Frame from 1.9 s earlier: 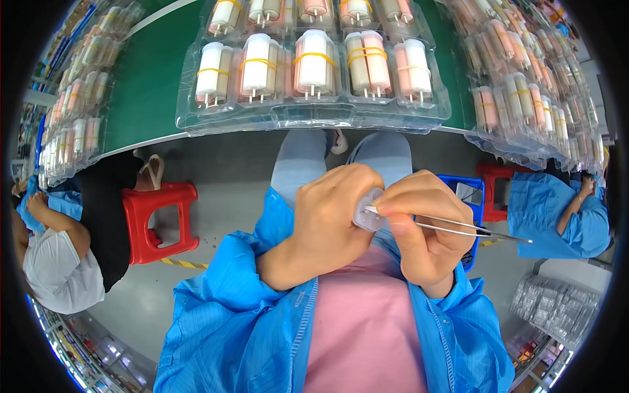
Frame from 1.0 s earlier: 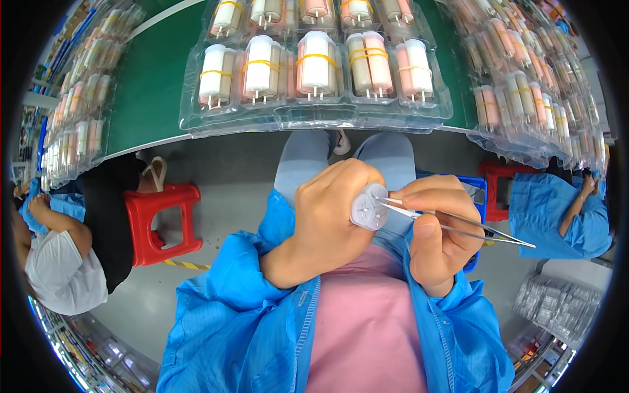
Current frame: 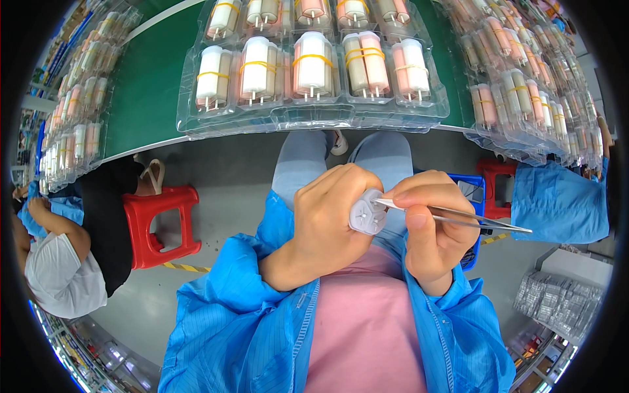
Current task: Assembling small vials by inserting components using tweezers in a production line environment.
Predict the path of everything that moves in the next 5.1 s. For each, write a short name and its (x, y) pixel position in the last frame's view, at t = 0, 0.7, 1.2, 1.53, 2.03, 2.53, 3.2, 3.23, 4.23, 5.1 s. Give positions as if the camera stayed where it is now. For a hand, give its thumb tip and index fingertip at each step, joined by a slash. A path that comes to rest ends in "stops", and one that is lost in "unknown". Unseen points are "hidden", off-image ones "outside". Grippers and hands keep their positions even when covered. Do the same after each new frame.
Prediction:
metal tweezers with white tips: (452, 215) (450, 222) (453, 209) (452, 219) (461, 210) (456, 233) (447, 222) (447, 222) (445, 217) (444, 214)
banded vial bundle with translucent cap: (367, 212) (367, 211) (364, 207) (361, 209) (376, 201) (367, 203) (368, 206) (368, 206) hidden (365, 204)
left hand: (381, 201)/(374, 195) (373, 200)/(372, 193) (376, 197)/(371, 190) (385, 205)/(374, 197) (386, 208)/(387, 180) (395, 212)/(376, 178) (386, 201)/(380, 181) (385, 200)/(380, 181) unknown
right hand: (398, 211)/(400, 196) (383, 209)/(392, 198) (394, 204)/(395, 192) (403, 217)/(402, 200) (418, 207)/(414, 186) (404, 231)/(406, 205) (388, 223)/(394, 203) (388, 223)/(394, 203) (394, 216)/(393, 200) (386, 212)/(391, 199)

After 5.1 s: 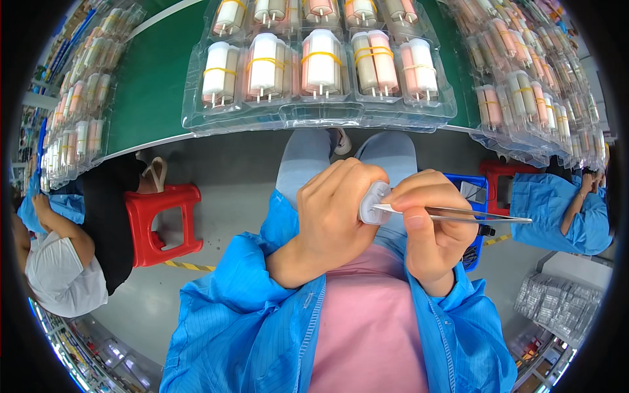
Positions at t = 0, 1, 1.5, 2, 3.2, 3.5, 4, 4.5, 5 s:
metal tweezers with white tips: (452, 214) (457, 213) (457, 214) (456, 210) (457, 212) (457, 218) (460, 207) (456, 222) (452, 238)
left hand: (387, 196)/(383, 184) (376, 192)/(375, 181) (388, 198)/(380, 188) (393, 204)/(382, 187) (387, 200)/(379, 191) (382, 200)/(379, 189) (375, 191)/(375, 183) (377, 191)/(375, 183) (388, 201)/(379, 185)
right hand: (395, 212)/(399, 199) (392, 210)/(395, 199) (407, 215)/(407, 192) (404, 208)/(403, 188) (398, 206)/(401, 195) (388, 207)/(394, 197) (395, 203)/(402, 189) (423, 228)/(418, 185) (403, 246)/(407, 205)

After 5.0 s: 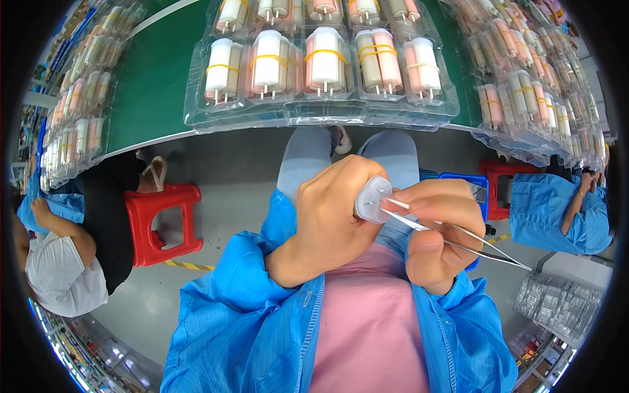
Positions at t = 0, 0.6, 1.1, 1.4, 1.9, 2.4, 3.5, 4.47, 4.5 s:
metal tweezers with white tips: (456, 236) (459, 227) (459, 223) (466, 219) (466, 212) (460, 235) (454, 238) (455, 229) (454, 229)
left hand: (391, 199)/(382, 183) (394, 206)/(386, 189) (398, 204)/(385, 186) (399, 204)/(385, 188) (396, 200)/(384, 185) (389, 203)/(387, 167) (393, 207)/(390, 176) (396, 205)/(387, 170) (397, 205)/(387, 170)
right hand: (407, 244)/(411, 203) (417, 234)/(418, 196) (416, 228)/(412, 196) (439, 224)/(430, 187) (440, 216)/(430, 182) (407, 232)/(411, 207) (386, 232)/(398, 209) (391, 220)/(398, 203) (391, 221)/(398, 203)

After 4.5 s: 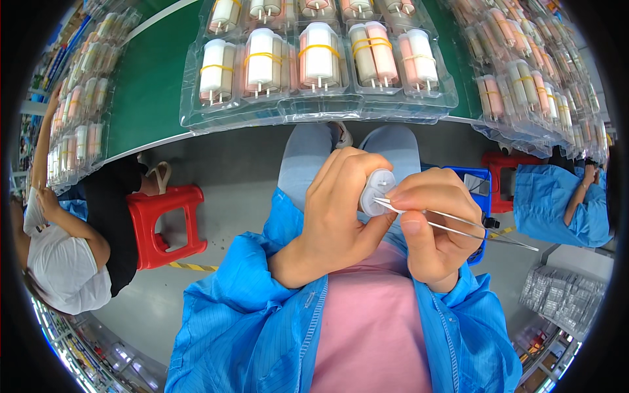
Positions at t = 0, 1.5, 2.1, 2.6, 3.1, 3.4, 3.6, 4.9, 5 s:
metal tweezers with white tips: (456, 223) (456, 210) (456, 211) (456, 218) (455, 220) (456, 220) (459, 221) (468, 217) (474, 203)
left hand: (397, 200)/(386, 164) (397, 199)/(387, 172) (391, 199)/(384, 171) (395, 197)/(387, 172) (396, 204)/(388, 176) (397, 205)/(387, 175) (397, 204)/(390, 175) (402, 216)/(392, 177) (402, 216)/(390, 173)
right hand: (391, 217)/(398, 197) (398, 207)/(400, 192) (392, 207)/(397, 193) (388, 210)/(395, 198) (392, 213)/(397, 199) (392, 212)/(397, 198) (392, 213)/(398, 200) (412, 214)/(416, 193) (422, 204)/(425, 182)

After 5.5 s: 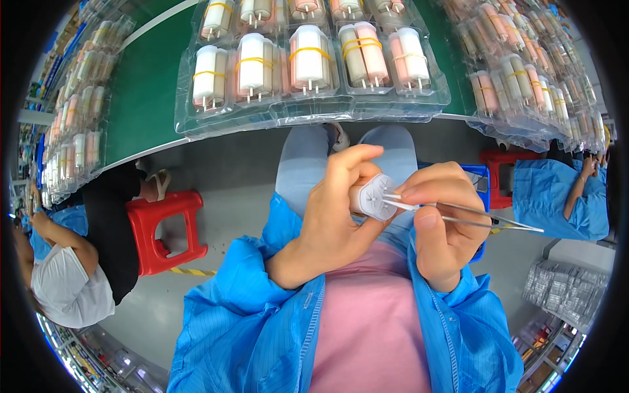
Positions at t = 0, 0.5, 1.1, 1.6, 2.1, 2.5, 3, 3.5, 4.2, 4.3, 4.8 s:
metal tweezers with white tips: (463, 214) (453, 217) (454, 208) (454, 208) (452, 213) (453, 211) (460, 211) (458, 205) (458, 201) (459, 202) (461, 214)
left hand: (396, 211)/(377, 163) (394, 206)/(391, 167) (390, 203)/(392, 168) (390, 202)/(388, 173) (384, 204)/(382, 179) (379, 193)/(377, 172) (385, 194)/(378, 172) (394, 202)/(387, 177) (396, 204)/(387, 181) (396, 204)/(386, 181) (384, 199)/(383, 178)
right hand: (406, 212)/(407, 193) (390, 216)/(395, 199) (392, 206)/(395, 195) (391, 207)/(394, 197) (378, 210)/(386, 202) (385, 209)/(388, 197) (404, 208)/(406, 192) (398, 203)/(401, 185) (401, 200)/(402, 186) (400, 200)/(400, 188) (388, 204)/(394, 194)

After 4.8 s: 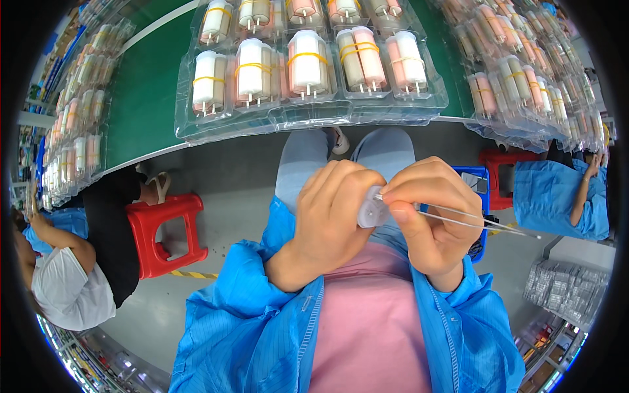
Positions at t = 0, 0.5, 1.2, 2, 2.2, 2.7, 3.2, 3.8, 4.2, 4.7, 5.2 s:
metal tweezers with white tips: (458, 216) (483, 199) (467, 200) (469, 197) (468, 196) (470, 192) (475, 69) (460, 60) (459, 59) (451, 57) (449, 56)
banded vial bundle with translucent cap: (371, 206) (371, 205) (359, 198) (366, 199) (368, 197) (377, 193) (341, 142) outside outside outside outside
clear plastic tray of vial bundles: (309, 55) (309, 55) (309, 55) (309, 55) (309, 55) (309, 55) (309, 55) (309, 55) (309, 55) (309, 55) (312, 3)
left hand: (382, 202)/(380, 181) (383, 198)/(377, 180) (401, 222)/(386, 182) (405, 219)/(392, 183) (396, 213)/(384, 169) (376, 218)/(378, 161) (369, 169)/(347, 101) outside outside outside outside
right hand: (385, 207)/(391, 197) (436, 201)/(436, 179) (423, 204)/(418, 185) (431, 201)/(426, 174) (430, 198)/(425, 173) (437, 190)/(430, 164) (450, 43)/(450, 32) (433, 42)/(434, 34) (430, 41)/(434, 33) (429, 43)/(430, 36) (422, 42)/(422, 36)

